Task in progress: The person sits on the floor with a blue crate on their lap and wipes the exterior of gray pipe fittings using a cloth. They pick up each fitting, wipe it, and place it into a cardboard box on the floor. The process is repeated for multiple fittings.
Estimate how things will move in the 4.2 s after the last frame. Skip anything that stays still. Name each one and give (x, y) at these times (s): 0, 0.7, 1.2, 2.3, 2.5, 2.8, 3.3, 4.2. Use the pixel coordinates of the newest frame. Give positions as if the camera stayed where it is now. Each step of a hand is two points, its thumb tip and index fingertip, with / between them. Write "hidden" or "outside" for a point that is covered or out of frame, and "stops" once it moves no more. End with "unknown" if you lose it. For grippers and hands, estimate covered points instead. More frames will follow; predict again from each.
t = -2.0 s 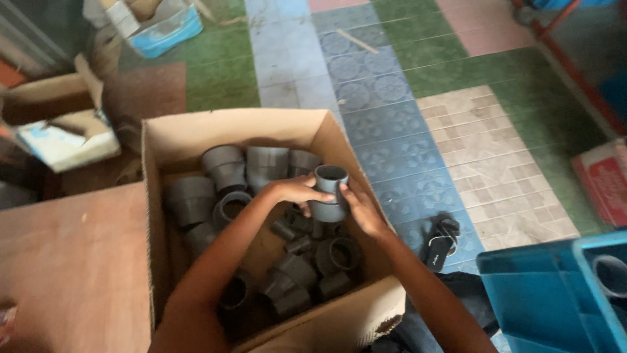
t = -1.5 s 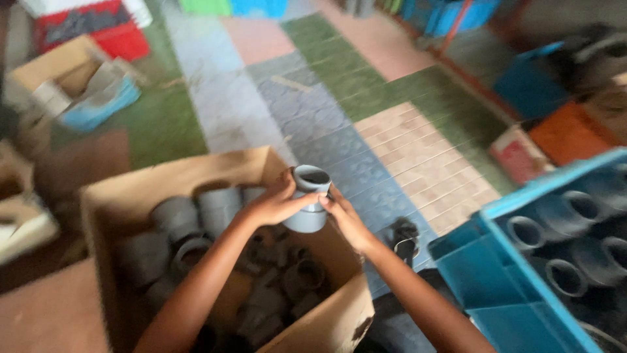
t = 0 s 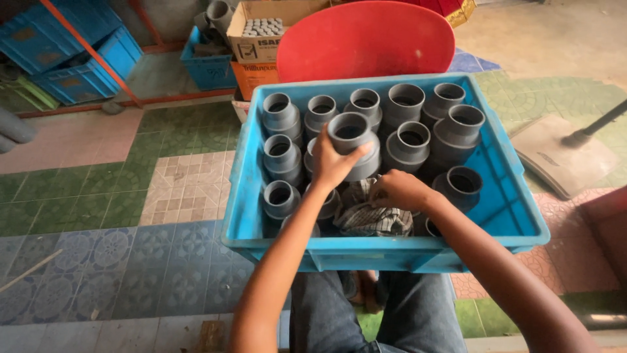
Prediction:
gray pipe reducer fitting: (353, 145) (344, 141) (361, 160) (355, 152) (357, 152) (331, 139) (354, 150) (342, 139)
checkered cloth: (372, 211) (381, 191) (385, 203) (385, 192) (385, 190) (377, 189) (383, 193) (379, 186)
left hand: (372, 146)/(339, 124) (364, 144)/(335, 126) (375, 166)/(358, 136) (370, 154)/(354, 126) (373, 158)/(357, 126) (354, 134)/(322, 111) (377, 159)/(355, 125) (363, 142)/(338, 114)
right hand: (372, 206)/(370, 198) (373, 181)/(372, 143) (367, 174)/(372, 134) (362, 189)/(373, 129) (364, 187)/(376, 131) (358, 188)/(362, 140) (363, 194)/(370, 132) (371, 187)/(370, 137)

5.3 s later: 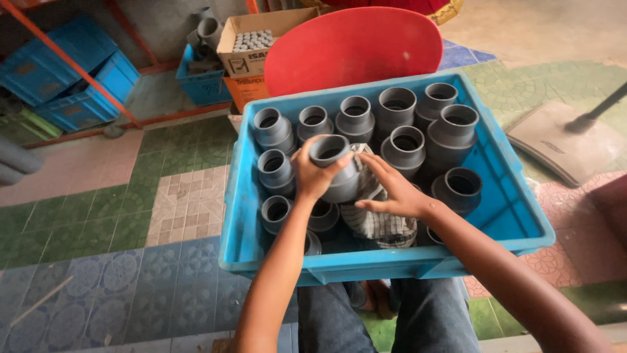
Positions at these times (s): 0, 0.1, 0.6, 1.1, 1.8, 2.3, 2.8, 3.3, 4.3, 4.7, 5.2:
gray pipe reducer fitting: (334, 169) (331, 168) (350, 170) (331, 163) (330, 164) (339, 166) (339, 167) (327, 161) (345, 173) (350, 178) (327, 158)
left hand: (351, 160)/(328, 137) (349, 161)/(329, 138) (363, 162)/(341, 143) (349, 155)/(321, 134) (350, 155)/(324, 139) (359, 159)/(332, 138) (358, 160)/(332, 139) (346, 153)/(318, 135) (355, 163)/(339, 140) (360, 172)/(356, 142) (346, 150)/(319, 136)
right hand: (357, 208)/(356, 154) (358, 202)/(356, 157) (352, 196)/(362, 148) (356, 203)/(356, 153) (355, 198)/(355, 155) (359, 187)/(358, 149) (360, 187)/(358, 152) (356, 193)/(351, 153) (363, 180)/(359, 153) (358, 214)/(356, 154) (355, 185)/(355, 151)

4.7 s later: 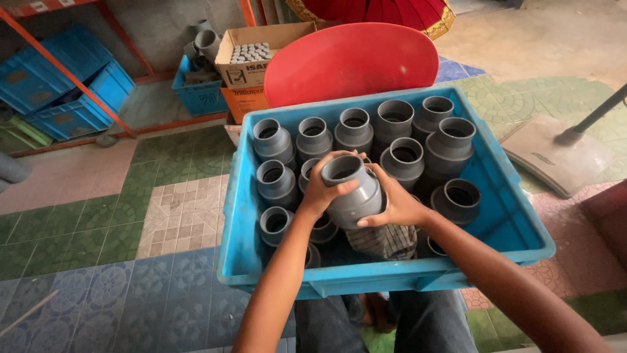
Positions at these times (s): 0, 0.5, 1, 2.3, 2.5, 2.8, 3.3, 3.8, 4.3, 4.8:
gray pipe reducer fitting: (351, 190) (327, 170) (349, 186) (356, 197) (359, 196) (340, 178) (345, 185) (348, 181) (342, 180) (351, 187)
checkered cloth: (383, 228) (378, 212) (383, 226) (390, 234) (392, 236) (385, 218) (384, 222) (389, 219) (385, 213) (387, 212)
left hand: (362, 184)/(357, 154) (346, 161)/(319, 148) (358, 183)/(343, 155) (364, 199)/(364, 165) (368, 196)/(363, 163) (354, 168)/(330, 153) (363, 181)/(345, 154) (368, 185)/(347, 152) (362, 185)/(340, 151) (362, 201)/(348, 163)
right hand: (359, 227)/(356, 166) (356, 198)/(355, 164) (362, 217)/(361, 165) (360, 224)/(358, 170) (366, 225)/(357, 173) (360, 212)/(362, 161) (359, 215)/(359, 165) (357, 209)/(366, 166) (384, 166)/(381, 160) (364, 201)/(359, 199)

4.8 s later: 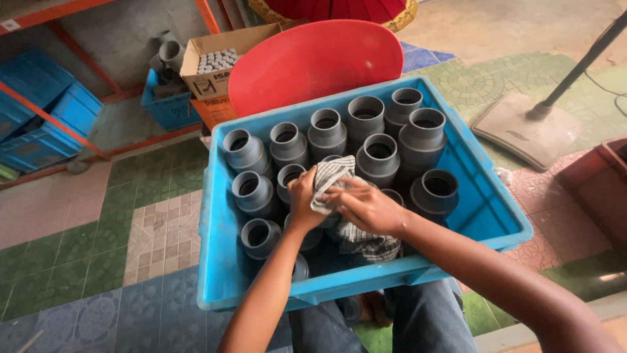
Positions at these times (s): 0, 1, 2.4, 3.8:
gray pipe reducer fitting: (326, 191) (304, 180) (319, 183) (317, 191)
left hand: (339, 204)/(321, 168) (323, 174)/(288, 156) (334, 181)/(300, 159) (330, 182)/(309, 159)
right hand: (336, 208)/(332, 206) (333, 203)/(330, 163) (333, 215)/(333, 168) (333, 211)/(332, 179)

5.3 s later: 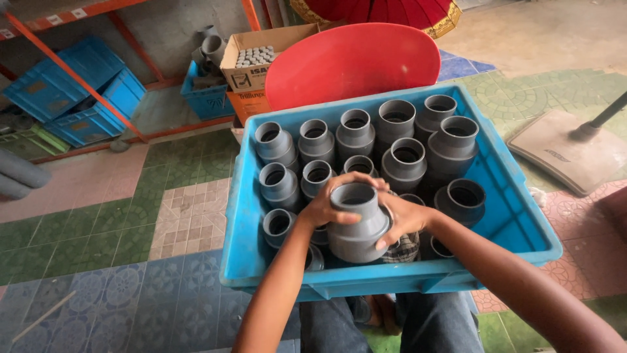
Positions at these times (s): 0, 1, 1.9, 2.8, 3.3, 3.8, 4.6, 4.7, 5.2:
gray pipe reducer fitting: (358, 221) (345, 185) (352, 189) (355, 193) (354, 193) (355, 190) (356, 192) (357, 192) (337, 178)
checkered cloth: (400, 240) (383, 222) (389, 225) (384, 222) (383, 217) (386, 219) (394, 236) (393, 236) (389, 220)
left hand: (361, 223)/(379, 184) (350, 173)/(322, 145) (369, 185)/(347, 164) (368, 202)/(351, 168) (375, 202)/(345, 178) (365, 201)/(345, 181) (366, 185)/(352, 159) (368, 186)/(353, 159) (357, 170)/(331, 149)
right hand: (378, 250)/(352, 204) (353, 226)/(360, 167) (356, 223)/(360, 174) (355, 200)/(346, 173) (357, 229)/(351, 173) (357, 208)/(358, 159) (365, 229)/(358, 165) (366, 229)/(359, 165) (363, 192)/(360, 162)

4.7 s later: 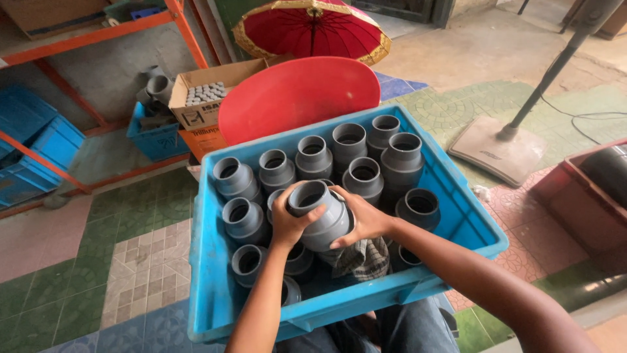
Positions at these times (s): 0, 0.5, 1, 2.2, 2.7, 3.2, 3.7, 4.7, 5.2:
gray pipe reducer fitting: (319, 215) (299, 203) (305, 206) (308, 214) (290, 201) (318, 183) (324, 193) (314, 185) hidden
checkered cloth: (360, 252) (353, 237) (353, 238) (354, 246) (348, 245) (348, 245) (348, 245) (348, 245) hidden
left hand: (329, 207)/(312, 182) (317, 193)/(289, 176) (322, 196)/(294, 178) (306, 198)/(301, 180) (302, 182)/(275, 172) (301, 151)/(301, 154) (309, 157)/(313, 157) (335, 183)/(307, 176) outside/(196, 318)
right hand: (334, 249)/(318, 187) (325, 213)/(319, 185) (331, 206)/(319, 186) (329, 235)/(321, 197) (328, 202)/(328, 205) (314, 159)/(327, 159) (320, 167)/(335, 168) (333, 183)/(333, 173) outside/(171, 318)

